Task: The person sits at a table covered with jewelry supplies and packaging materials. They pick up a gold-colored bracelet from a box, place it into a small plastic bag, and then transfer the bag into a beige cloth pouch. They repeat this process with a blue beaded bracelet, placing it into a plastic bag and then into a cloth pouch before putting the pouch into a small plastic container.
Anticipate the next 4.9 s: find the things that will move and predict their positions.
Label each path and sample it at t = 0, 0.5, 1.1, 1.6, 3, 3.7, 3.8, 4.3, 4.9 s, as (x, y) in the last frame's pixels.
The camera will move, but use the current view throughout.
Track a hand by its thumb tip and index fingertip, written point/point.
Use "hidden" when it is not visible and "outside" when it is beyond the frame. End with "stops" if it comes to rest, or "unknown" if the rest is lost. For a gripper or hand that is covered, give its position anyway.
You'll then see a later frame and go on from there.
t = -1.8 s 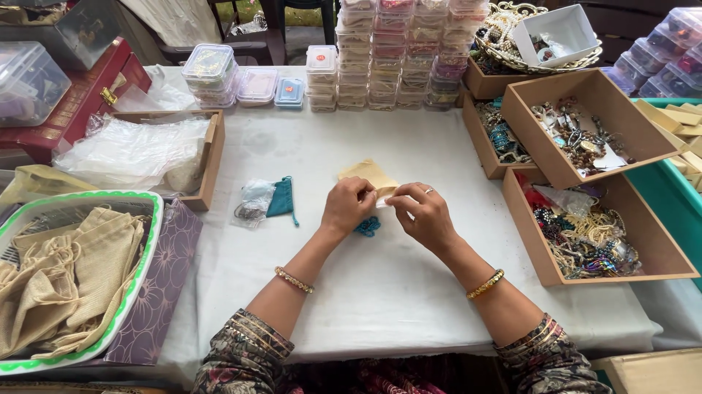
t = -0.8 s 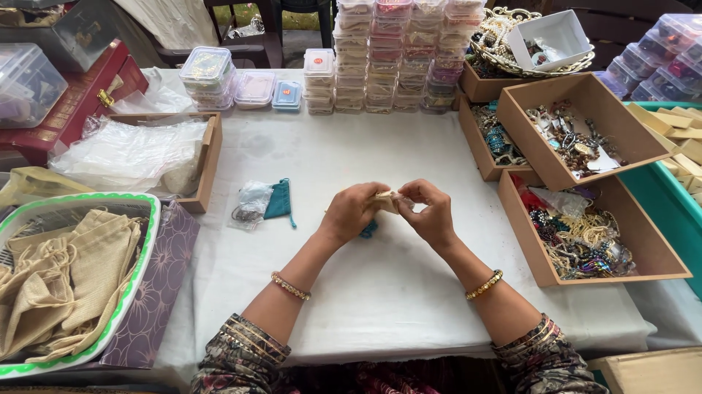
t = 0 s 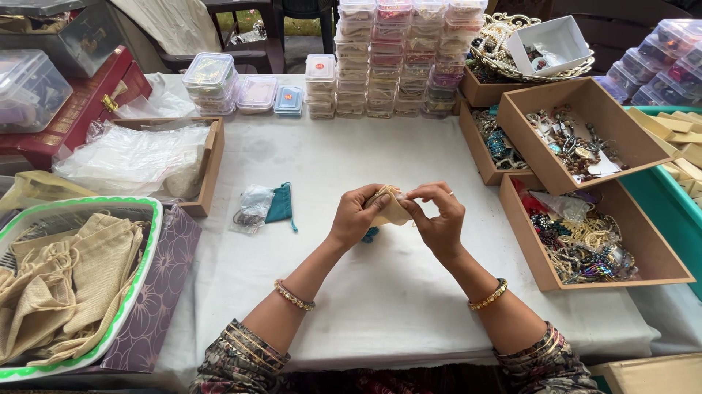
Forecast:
beige cloth drawstring pouch: (391, 208) (382, 208) (395, 218) (380, 223) (376, 237) (389, 212) (394, 208) (413, 204) (403, 215)
left hand: (389, 195)/(397, 193) (376, 183)/(387, 182) (383, 191)/(376, 192) (380, 197)/(382, 195) (390, 199)/(385, 185) (385, 193)/(386, 193) (385, 195)/(387, 193) (392, 202)/(387, 173) (394, 205)/(393, 203)
right hand: (402, 200)/(410, 194) (401, 205)/(409, 195) (412, 195)/(415, 194) (395, 211)/(398, 208) (395, 215)/(397, 211) (407, 200)/(410, 187) (411, 197)/(411, 192) (430, 189)/(429, 182) (404, 205)/(406, 194)

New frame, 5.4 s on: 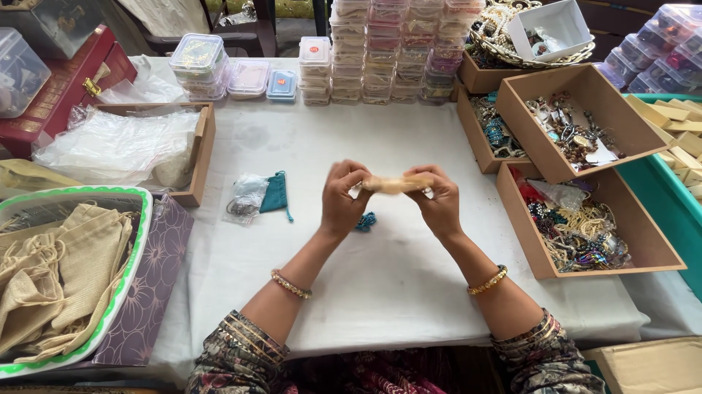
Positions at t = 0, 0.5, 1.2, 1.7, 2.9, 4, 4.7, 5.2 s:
beige cloth drawstring pouch: (392, 185) (382, 203) (379, 204) (379, 205) (381, 205) (386, 191) (386, 196) (394, 191)
left hand: (379, 186)/(380, 180) (373, 203)/(366, 192) (366, 199)/(373, 196) (362, 194)/(379, 171) (375, 198)/(391, 166) (387, 193)/(385, 182) (375, 182)/(381, 187) (381, 189)/(383, 179)
right hand: (403, 186)/(400, 180) (392, 206)/(394, 199) (391, 200)/(386, 196) (391, 203)/(385, 197) (381, 210)/(379, 201) (393, 195)/(386, 187) (386, 199)/(383, 191) (393, 192)/(392, 184)

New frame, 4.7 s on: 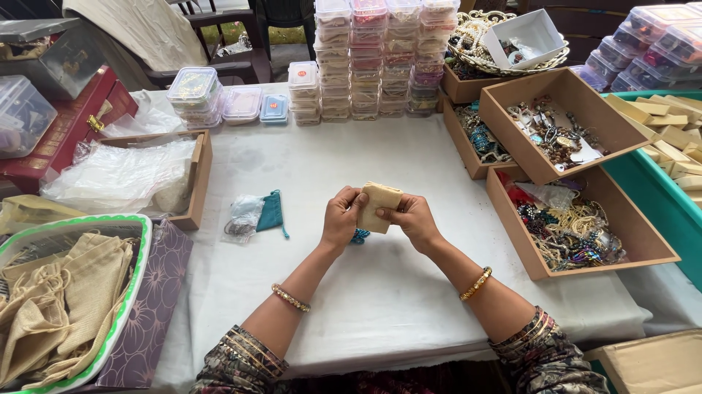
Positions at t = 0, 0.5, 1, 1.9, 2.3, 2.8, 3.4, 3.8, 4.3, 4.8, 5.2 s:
beige cloth drawstring pouch: (378, 207) (386, 201) (387, 204) (384, 206) (387, 205) (388, 200) (384, 206) (393, 200) (398, 194) (405, 191) (362, 225)
small clear plastic container with hinged lid: hidden hidden hidden hidden hidden outside outside (254, 243) (353, 219) (351, 213) (350, 206)
left hand: (367, 194)/(373, 198) (372, 201)/(374, 191) (369, 200)/(373, 191) (84, 257)/(77, 230) outside outside outside (267, 302)/(266, 232) (346, 248)/(353, 181) (350, 218)/(337, 195) (340, 193)/(342, 197)
right hand: (378, 210)/(375, 203) (385, 203)/(383, 195) (386, 203)/(382, 196) (386, 207)/(384, 197) (389, 206)/(389, 198) (387, 203)/(386, 190) (383, 209)/(383, 196) (394, 203)/(395, 193) (399, 195)/(399, 189) (405, 194)/(409, 183) (375, 220)/(366, 214)

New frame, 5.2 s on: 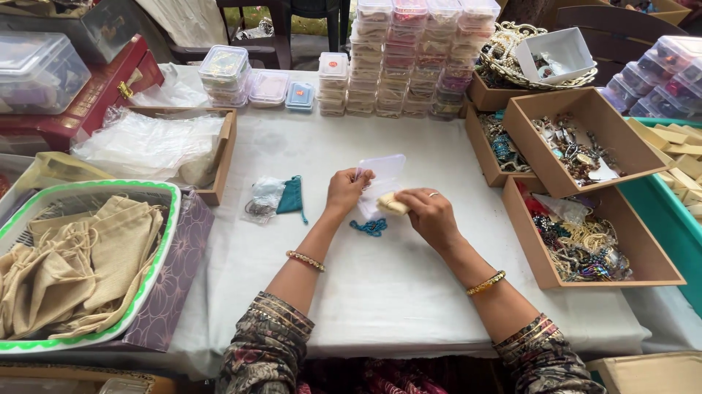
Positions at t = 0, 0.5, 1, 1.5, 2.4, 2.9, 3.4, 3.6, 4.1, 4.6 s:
beige cloth drawstring pouch: (394, 202) (383, 202) (377, 199) (383, 202) (384, 202) (384, 201) hidden hidden hidden hidden
small clear plastic container with hinged lid: (380, 186) (386, 190) (386, 185) (388, 189) (385, 201) (386, 200) (330, 47) (337, 48) (344, 58) (344, 58)
left hand: (371, 173)/(372, 177) (372, 175)/(364, 153) (367, 186)/(373, 187) (368, 193)/(368, 193) (365, 217)/(381, 193) (364, 216)/(379, 191) (338, 69)/(316, 50) (346, 64)/(322, 45) (337, 168)/(343, 139) (271, 168)/(275, 159)
right hand: (406, 199)/(400, 192) (393, 201)/(384, 192) (384, 201)/(385, 189) (396, 206)/(397, 201) (396, 228)/(390, 195) (394, 227)/(386, 191) (392, 206)/(392, 180) (394, 210)/(393, 186) (375, 226)/(365, 198) (385, 241)/(385, 242)

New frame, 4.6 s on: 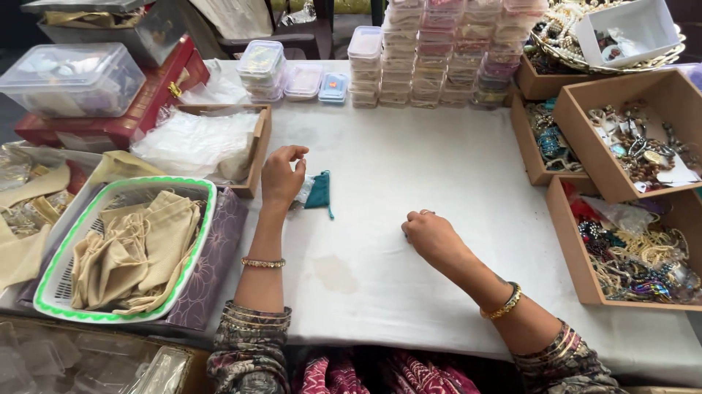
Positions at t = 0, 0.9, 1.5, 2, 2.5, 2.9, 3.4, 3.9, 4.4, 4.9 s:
blue beaded bracelet: (397, 217) (395, 211) (422, 215) (427, 213) (431, 210) hidden hidden hidden (437, 204) (442, 207)
left hand: (302, 160)/(306, 152) (392, 189)/(400, 191) (379, 175)/(378, 163) (235, 146)/(234, 147) (201, 157)/(210, 151) (196, 161)/(206, 150) (197, 160)/(204, 137) (208, 151)/(204, 152) (312, 131)/(309, 132) (397, 211)/(402, 206)
right hand: (414, 236)/(414, 238) (417, 211)/(409, 195) (413, 215)/(402, 213) (440, 210)/(422, 206) (432, 207)/(423, 207) (431, 205)/(423, 206) (430, 206)/(422, 207) (430, 206)/(422, 208) (432, 203)/(427, 202) (440, 204)/(433, 193)

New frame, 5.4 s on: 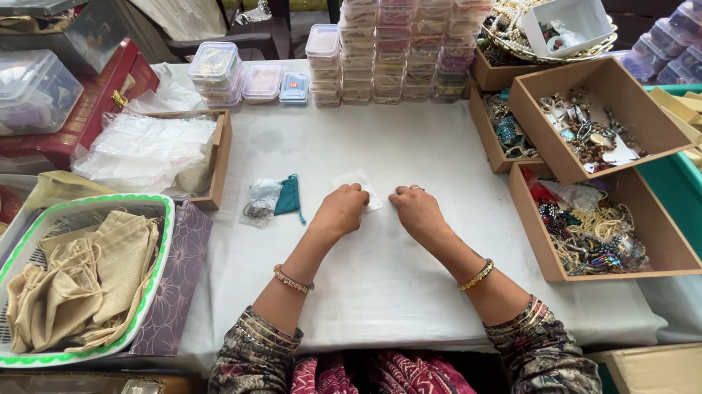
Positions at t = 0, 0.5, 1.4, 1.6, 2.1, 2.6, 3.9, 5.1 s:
blue beaded bracelet: hidden hidden (402, 199) (402, 199) (392, 192) (377, 200) (377, 203) (385, 206)
small clear plastic bag: (359, 188) (358, 185) (360, 189) (360, 189) (365, 190) (369, 205) (372, 209) (381, 209)
left hand: (354, 211)/(363, 205) (362, 199)/(361, 201) (368, 212)/(362, 205) (368, 211)/(363, 205) (369, 206)/(367, 206) (371, 197)/(371, 201) (372, 200)/(369, 204) (380, 198)/(377, 198)
right hand: (402, 204)/(392, 197) (401, 201)/(396, 201) (401, 200)/(397, 198) (401, 200)/(397, 199) (391, 194)/(386, 188) (380, 202)/(373, 195) (380, 198)/(377, 193) (385, 202)/(380, 188)

